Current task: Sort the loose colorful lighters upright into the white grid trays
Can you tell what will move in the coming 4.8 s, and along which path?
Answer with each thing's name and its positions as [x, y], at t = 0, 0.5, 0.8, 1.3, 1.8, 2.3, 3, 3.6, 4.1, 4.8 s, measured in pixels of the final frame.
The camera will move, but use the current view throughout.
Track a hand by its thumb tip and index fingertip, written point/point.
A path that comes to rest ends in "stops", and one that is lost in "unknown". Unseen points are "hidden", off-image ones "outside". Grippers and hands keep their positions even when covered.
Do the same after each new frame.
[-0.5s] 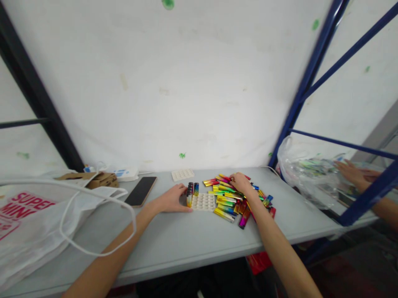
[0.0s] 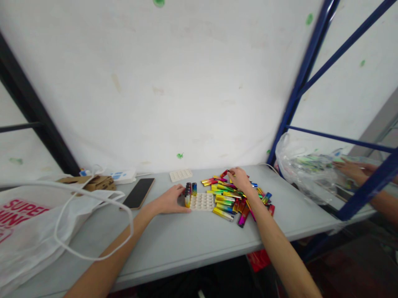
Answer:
red and gold lighter: [225, 174] [226, 168] [205, 169] [206, 183] [201, 186] [197, 189] stops
magenta and gold lighter: hidden hidden hidden hidden hidden hidden hidden hidden [220, 182] [218, 173]
right hand: [228, 172]/[227, 173] [229, 161]/[228, 164] [204, 162]/[206, 168] [204, 175]/[206, 186] unknown

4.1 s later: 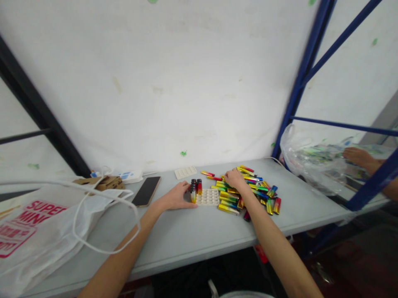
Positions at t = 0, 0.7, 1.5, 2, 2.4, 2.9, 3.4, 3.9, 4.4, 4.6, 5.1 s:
magenta and gold lighter: [225, 177] [222, 168] [217, 173] [216, 173] [213, 173] [203, 183] [201, 190] stops
right hand: [226, 176]/[226, 177] [216, 166]/[215, 167] [214, 163]/[218, 177] [214, 165]/[218, 177] [212, 163]/[209, 176] [202, 177]/[206, 180] [197, 188]/[204, 189] [197, 188]/[203, 189] [196, 191]/[203, 191] [197, 191]/[205, 192] [205, 177]/[210, 184]

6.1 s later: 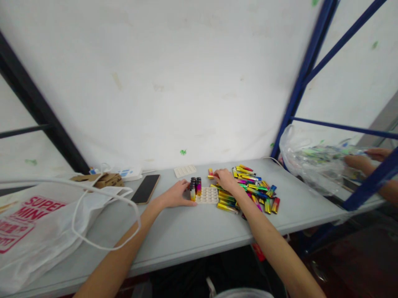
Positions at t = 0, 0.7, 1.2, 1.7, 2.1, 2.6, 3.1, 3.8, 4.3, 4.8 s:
red and gold lighter: [214, 176] [217, 170] [216, 172] [216, 172] [211, 173] [200, 189] stops
silver and gold lighter: hidden hidden hidden hidden hidden hidden hidden [234, 187] [230, 181] [228, 181]
right hand: [214, 176]/[214, 176] [212, 163]/[214, 171] [207, 169]/[214, 179] [209, 169]/[213, 178] [206, 171]/[206, 176] [200, 189]/[206, 193] [201, 187]/[209, 191] [234, 192]/[230, 191] [228, 172]/[235, 176] [227, 171]/[236, 176]

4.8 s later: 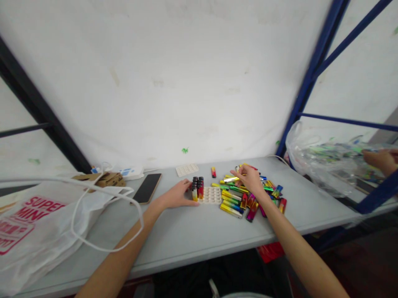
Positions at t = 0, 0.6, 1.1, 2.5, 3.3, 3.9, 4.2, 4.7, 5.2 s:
red and gold lighter: [213, 172] [213, 172] [213, 172] [213, 172] [213, 172] [211, 170] [219, 168] [223, 170] [229, 176]
silver and gold lighter: [231, 180] [221, 177] [222, 181] [204, 195] [201, 195] stops
right hand: [231, 170]/[240, 175] [220, 173]/[215, 175] [216, 179]/[225, 188] [204, 194]/[209, 198] [225, 173]/[221, 175] [213, 171]/[212, 165] [217, 168]/[217, 160] [222, 170]/[221, 176] [228, 170]/[232, 182]

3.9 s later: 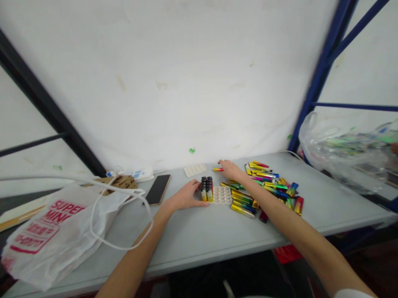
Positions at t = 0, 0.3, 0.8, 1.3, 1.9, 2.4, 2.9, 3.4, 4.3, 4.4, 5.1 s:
red and gold lighter: [218, 169] [227, 167] [231, 169] [238, 176] [230, 175] [221, 178] [216, 184] stops
right hand: [221, 170]/[219, 165] [224, 167]/[224, 159] [230, 170]/[229, 176] [236, 169]/[241, 181] [230, 168]/[226, 178] [220, 177]/[222, 175] [215, 185]/[218, 184] [222, 181]/[221, 180] [238, 174]/[236, 175] [238, 173]/[236, 173] [233, 167]/[231, 173]

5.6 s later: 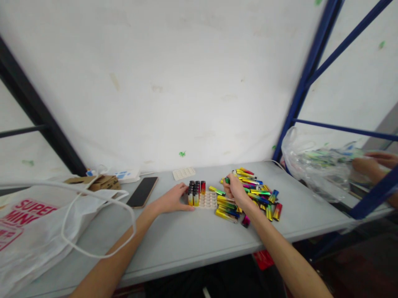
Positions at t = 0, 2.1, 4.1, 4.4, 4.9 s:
green and gold lighter: [226, 180] [210, 184] [203, 190] stops
green and gold lighter: hidden hidden [226, 183] [224, 185] [217, 182]
right hand: [225, 176]/[230, 186] [209, 182]/[211, 190] [230, 179]/[232, 182] [219, 192]/[221, 190] [218, 177]/[217, 178]

